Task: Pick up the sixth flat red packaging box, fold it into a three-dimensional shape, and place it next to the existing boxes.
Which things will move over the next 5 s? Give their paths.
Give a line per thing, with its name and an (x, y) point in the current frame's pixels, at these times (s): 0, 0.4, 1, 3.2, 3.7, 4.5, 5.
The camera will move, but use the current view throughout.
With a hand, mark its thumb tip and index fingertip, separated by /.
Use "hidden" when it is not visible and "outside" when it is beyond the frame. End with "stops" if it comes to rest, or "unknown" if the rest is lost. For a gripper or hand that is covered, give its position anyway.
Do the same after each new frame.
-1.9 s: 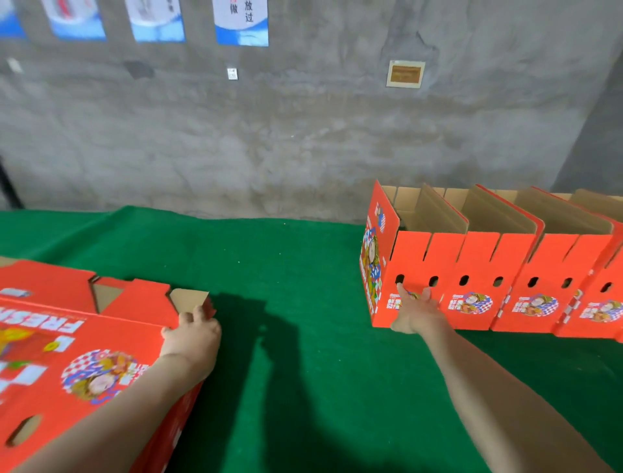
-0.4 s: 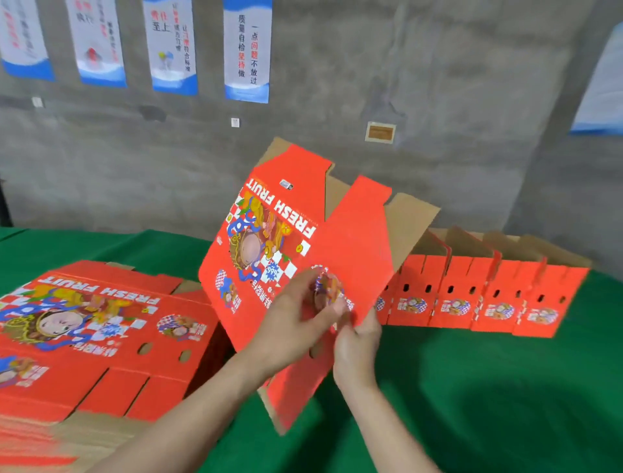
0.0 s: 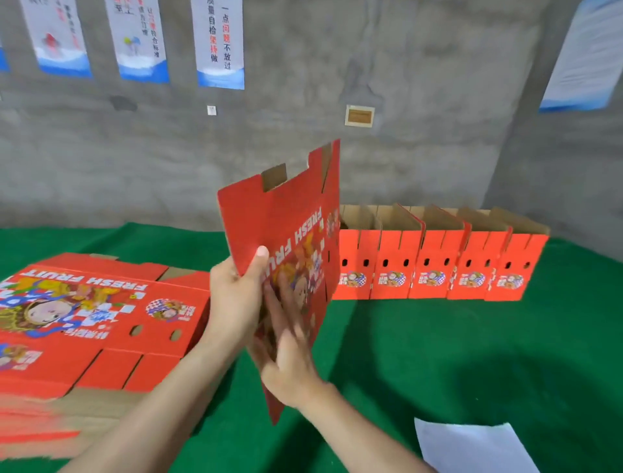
red fresh fruit packaging box: (292, 268) (276, 349) (294, 375) (308, 375) (309, 369) (312, 374) (315, 376)
left hand: (261, 246)/(275, 251) (203, 303)/(210, 305) (208, 323)/(212, 303) unknown
right hand: (249, 328)/(265, 284) (346, 274)/(362, 249) (358, 293)/(360, 301) (392, 296)/(395, 320) (397, 303)/(439, 336) (380, 327)/(372, 295) (382, 334)/(355, 283)

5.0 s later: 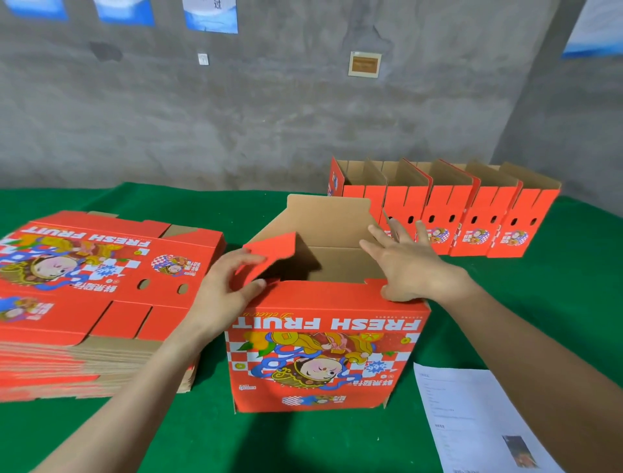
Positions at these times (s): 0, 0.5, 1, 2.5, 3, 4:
red fresh fruit packaging box: (321, 322) (318, 322) (322, 327) (322, 328) (320, 283) (328, 279)
left hand: (261, 283)/(266, 263) (284, 266)/(289, 225) (268, 261)/(284, 238) (252, 257)/(250, 262) (228, 221)/(226, 240) (291, 281)/(293, 239)
right hand: (388, 283)/(361, 235) (385, 280)/(351, 238) (393, 259)/(387, 255) (400, 288)/(396, 304) (404, 260)/(388, 275) (344, 353)/(319, 315)

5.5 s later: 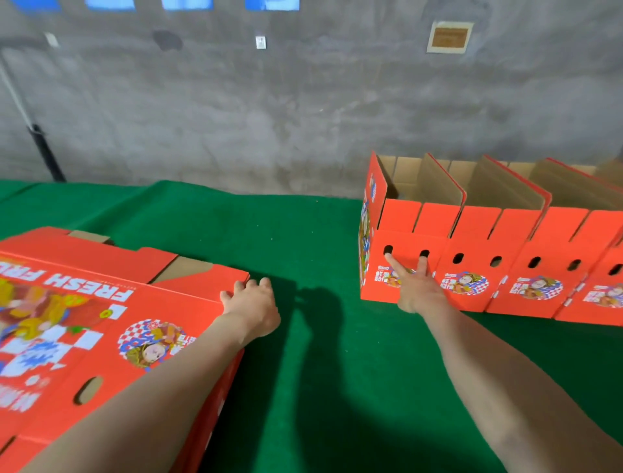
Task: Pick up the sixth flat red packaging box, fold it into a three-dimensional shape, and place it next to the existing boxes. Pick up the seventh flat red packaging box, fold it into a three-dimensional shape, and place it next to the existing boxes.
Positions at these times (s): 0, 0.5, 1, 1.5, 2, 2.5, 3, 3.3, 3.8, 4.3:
red fresh fruit packaging box: (409, 234) outside stops
red fresh fruit packaging box: (78, 351) (28, 354) (88, 427) outside outside outside outside outside hidden hidden
left hand: (272, 306)/(262, 280) (183, 313)/(175, 279) (209, 463)/(201, 407) (188, 373)/(151, 332) outside outside outside outside/(186, 459) outside outside
right hand: (415, 302)/(387, 251) (251, 384)/(256, 362) (256, 399)/(256, 410) outside outside outside outside unknown

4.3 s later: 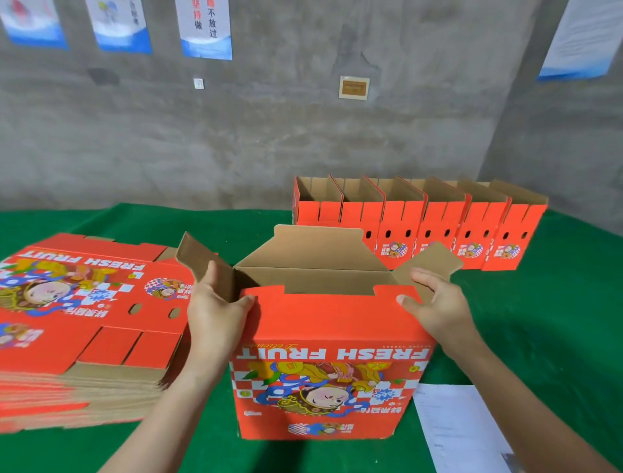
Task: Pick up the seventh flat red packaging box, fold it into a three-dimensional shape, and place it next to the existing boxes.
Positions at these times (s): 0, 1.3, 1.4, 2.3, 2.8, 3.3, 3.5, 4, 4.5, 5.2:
red fresh fruit packaging box: (329, 346) (321, 346) (323, 348) (324, 355) (323, 354) (321, 354) (323, 355) (315, 307) (315, 289) (295, 316)
left hand: (253, 295)/(237, 272) (273, 294)/(280, 246) (274, 294)/(280, 247) (294, 299)/(287, 268) (293, 304)/(290, 259) (254, 270)/(242, 255) (250, 283)/(257, 296) (223, 241)/(227, 261) (216, 283)/(224, 276) (261, 294)/(267, 291)
right hand: (398, 298)/(407, 279) (378, 300)/(340, 271) (369, 302)/(351, 291) (360, 293)/(365, 261) (356, 299)/(363, 264) (396, 268)/(387, 267) (396, 333)/(395, 352) (393, 303)/(384, 320) (379, 327)/(386, 285) (309, 410)/(285, 365)

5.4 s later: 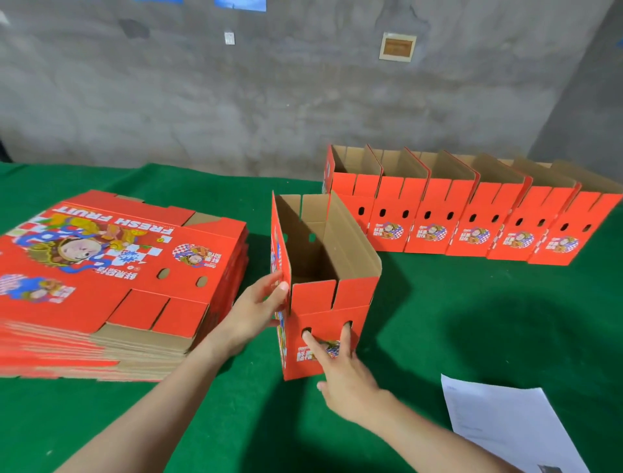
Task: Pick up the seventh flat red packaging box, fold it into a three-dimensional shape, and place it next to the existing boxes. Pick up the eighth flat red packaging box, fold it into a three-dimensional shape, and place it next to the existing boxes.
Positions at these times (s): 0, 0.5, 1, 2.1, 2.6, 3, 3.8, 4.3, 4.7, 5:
red fresh fruit packaging box: (319, 285) (276, 223) (281, 188) (318, 175) stops
red fresh fruit packaging box: (117, 261) (107, 258) (114, 258) (115, 258) (116, 262) (211, 259) (331, 302) (313, 320) (306, 318) (319, 314)
left hand: (286, 281)/(287, 270) (229, 252)/(224, 238) (233, 244)/(222, 233) (230, 244)/(223, 236) (209, 271)/(196, 255) (223, 260)/(218, 240) (238, 245)/(240, 230) (190, 222)/(234, 233) (222, 210)/(231, 246) (235, 179)/(286, 210)
right hand: (320, 377)/(304, 327) (299, 307)/(280, 262) (296, 247)/(284, 212) (257, 247)/(266, 235) (226, 259)/(222, 262) (323, 249)/(320, 252) (393, 252)/(403, 227) (381, 236)/(378, 242) (395, 226)/(389, 241) (411, 217)/(408, 238)

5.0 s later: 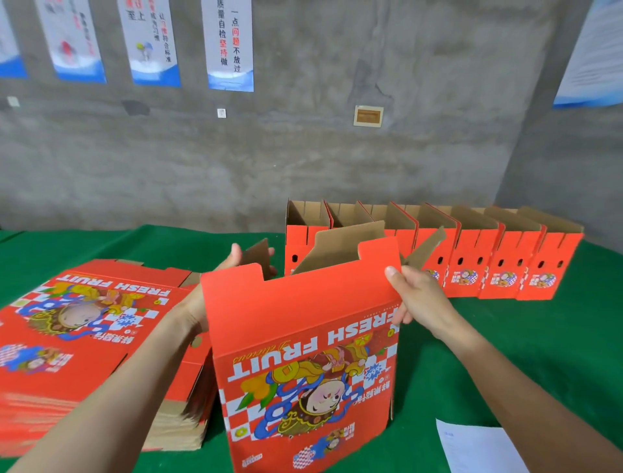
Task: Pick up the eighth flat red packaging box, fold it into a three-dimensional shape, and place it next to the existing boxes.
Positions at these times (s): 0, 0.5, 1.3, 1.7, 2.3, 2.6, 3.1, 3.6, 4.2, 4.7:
red fresh fruit packaging box: (310, 356) (331, 346) (339, 358) (339, 359) (338, 363) (338, 362) (334, 363) (336, 362) (337, 370) (335, 368)
left hand: (235, 245)/(278, 268) (266, 316)/(266, 313) (249, 313)/(251, 291) (258, 309)/(250, 268) (257, 313)/(272, 270) (281, 299)/(278, 280) (286, 303)/(288, 304) (294, 308)/(295, 260) (290, 290)/(291, 298) (308, 318)/(291, 277)
right hand: (385, 267)/(385, 285) (408, 266)/(408, 291) (403, 303)/(400, 313) (396, 307)/(392, 274) (424, 314)/(376, 273) (419, 318)/(376, 266) (397, 312)/(364, 267) (385, 307)/(380, 308) (399, 291)/(393, 284) (368, 312)/(371, 279)

